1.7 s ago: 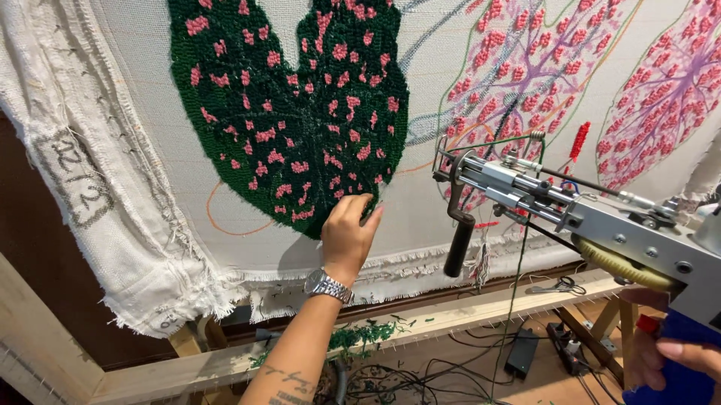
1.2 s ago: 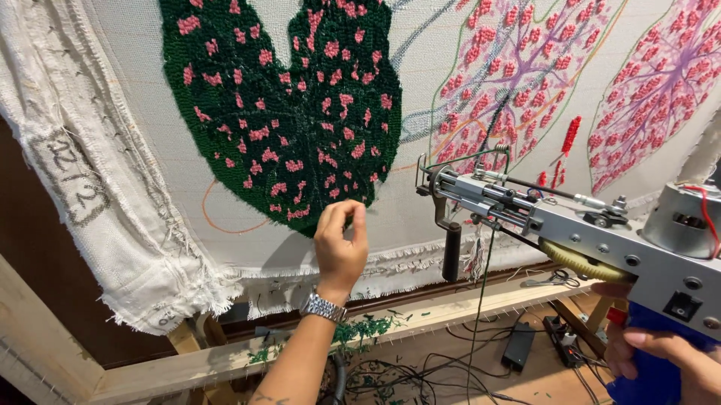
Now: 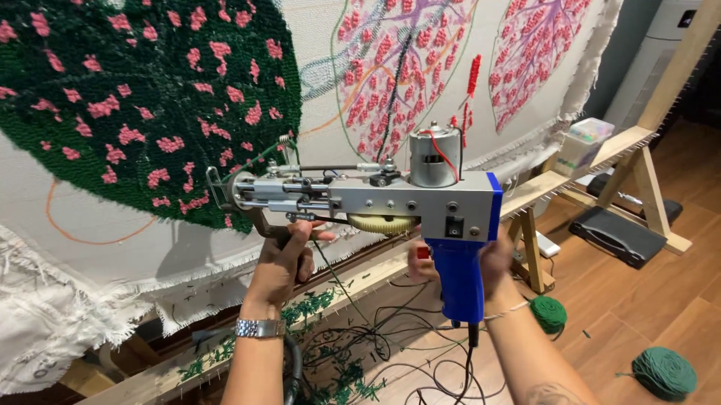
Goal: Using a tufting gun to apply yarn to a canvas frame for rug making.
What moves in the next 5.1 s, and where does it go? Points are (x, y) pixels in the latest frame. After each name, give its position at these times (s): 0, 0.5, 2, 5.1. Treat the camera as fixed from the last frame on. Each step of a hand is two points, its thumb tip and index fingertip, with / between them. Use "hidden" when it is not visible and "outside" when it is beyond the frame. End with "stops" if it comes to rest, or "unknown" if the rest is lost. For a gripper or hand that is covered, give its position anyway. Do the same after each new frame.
silver and blue tufting gun: (400, 205) (383, 167) (445, 170) hidden
left hand: (302, 224)/(318, 228) (290, 221)/(306, 216) (349, 211)/(360, 208) unknown
right hand: (484, 236)/(417, 217) (420, 329)/(432, 333) (563, 226)/(549, 228) (523, 186)/(522, 181)

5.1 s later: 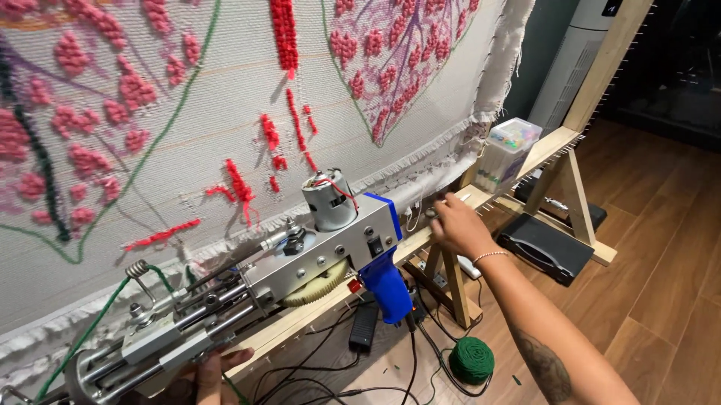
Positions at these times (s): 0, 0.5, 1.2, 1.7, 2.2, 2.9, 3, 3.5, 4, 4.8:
silver and blue tufting gun: hidden hidden (234, 249) (238, 239) (184, 324) (148, 324) (163, 321) (196, 328) (164, 338) (119, 336)
right hand: (434, 224)/(435, 216) (397, 260)/(392, 253) (440, 212)/(427, 205) (330, 311)/(317, 270) (257, 392)/(255, 380) outside outside (286, 397)/(302, 378) (269, 394)/(296, 366) (212, 404)/(245, 387)

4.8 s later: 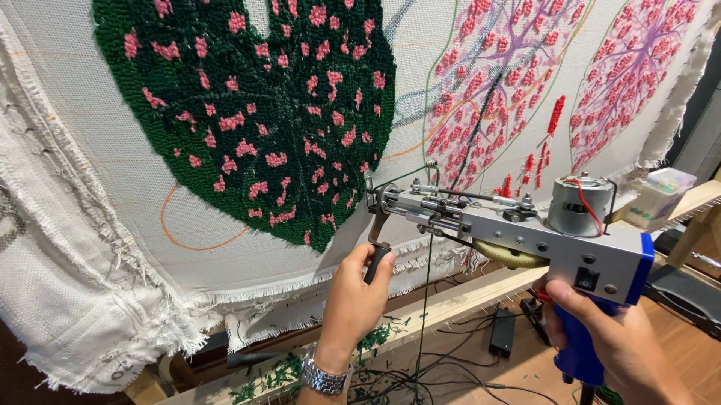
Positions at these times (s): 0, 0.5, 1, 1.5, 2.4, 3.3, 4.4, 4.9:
silver and blue tufting gun: (525, 239) (494, 242) (487, 243) (490, 238) (564, 232) (584, 231) (599, 227) (575, 235)
left hand: (392, 255)/(381, 263) (369, 245)/(360, 243) (365, 239)/(358, 236) (364, 232)/(358, 227) (433, 266)/(429, 246) (444, 275)/(454, 277) (375, 199)/(360, 184) (346, 164)/(344, 162)
right hand: (556, 287)/(552, 291) (509, 297)/(508, 293) (500, 300)/(507, 311) (503, 296)/(508, 299) (636, 293)/(611, 287) (635, 295)/(600, 292) (647, 295)/(619, 286) (621, 300)/(604, 287)

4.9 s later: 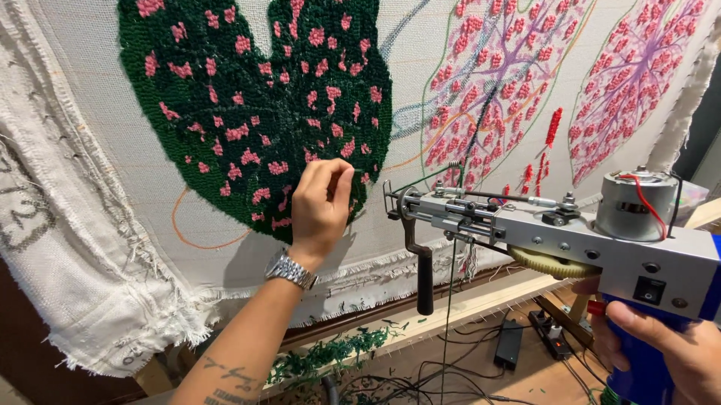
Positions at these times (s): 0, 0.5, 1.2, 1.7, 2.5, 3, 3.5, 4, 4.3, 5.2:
silver and blue tufting gun: (569, 244) (556, 244) (572, 236) (575, 236) (524, 236) (516, 234) (484, 233) (474, 239) (476, 234) (485, 232)
left hand: (352, 173)/(350, 171) (429, 268)/(432, 249) (449, 256)/(459, 261) (455, 267)/(459, 269) (441, 254)/(440, 256) (434, 250)/(431, 253) (409, 237)/(407, 251) (400, 238)/(397, 251) (400, 236)/(398, 244) (402, 228)/(399, 235)
right hand: (610, 306)/(597, 295) (605, 299)/(575, 289) (648, 292)/(582, 281) (652, 288)/(584, 279) (583, 283)/(553, 280) (564, 282)/(535, 276) (508, 283)/(507, 292) (485, 291)/(489, 298) (489, 288)/(492, 293) (500, 284)/(498, 286)

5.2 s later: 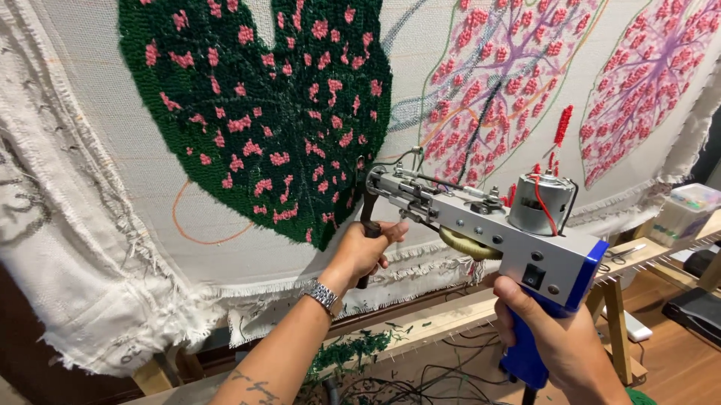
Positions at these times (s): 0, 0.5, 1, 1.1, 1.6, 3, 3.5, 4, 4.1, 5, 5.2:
silver and blue tufting gun: (491, 233) (563, 236) (583, 233) (588, 232) (582, 227) (534, 238) (528, 234) (490, 236) (486, 238) (491, 239) (482, 237)
left hand: (406, 228)/(403, 234) (442, 248)/(459, 237) (460, 257)/(456, 257) (461, 259)/(457, 260) (380, 204)/(369, 187) (444, 277)/(440, 279) (445, 279)/(439, 281) (432, 258)/(426, 259) (428, 257)/(422, 255) (424, 257)/(419, 256) (418, 254)/(412, 254)
right hand: (505, 287)/(503, 289) (605, 299)/(594, 292) (629, 296)/(609, 289) (633, 296)/(613, 288) (624, 289)/(613, 288) (582, 295)/(573, 289) (576, 291)/(566, 287) (515, 294)/(515, 295) (508, 296)/(510, 298) (512, 293)/(510, 297) (503, 290)/(501, 296)

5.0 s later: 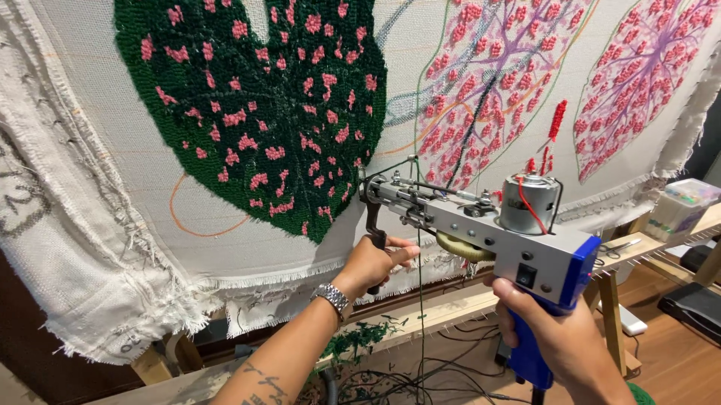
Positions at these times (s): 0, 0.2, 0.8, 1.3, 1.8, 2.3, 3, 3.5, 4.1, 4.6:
silver and blue tufting gun: (482, 233) (473, 231) (477, 228) (481, 223) (503, 220) (559, 223) (536, 228) (537, 228) (516, 228) (478, 227)
left hand: (417, 250)/(413, 249) (411, 248)/(406, 248) (411, 242)/(404, 241) (410, 233)/(404, 233) (421, 231)/(421, 222) (458, 244)/(465, 245) (453, 267)/(455, 269) (454, 268)/(455, 266) (445, 256)/(446, 254) (422, 236)/(419, 236)
right hand: (501, 286)/(499, 290) (492, 283)/(491, 288) (491, 279)/(491, 284) (492, 274)/(491, 279) (530, 276)/(527, 280) (609, 287)/(593, 281) (589, 287)/(573, 281) (586, 285)/(576, 283) (558, 284)/(555, 287) (496, 281)/(497, 284)

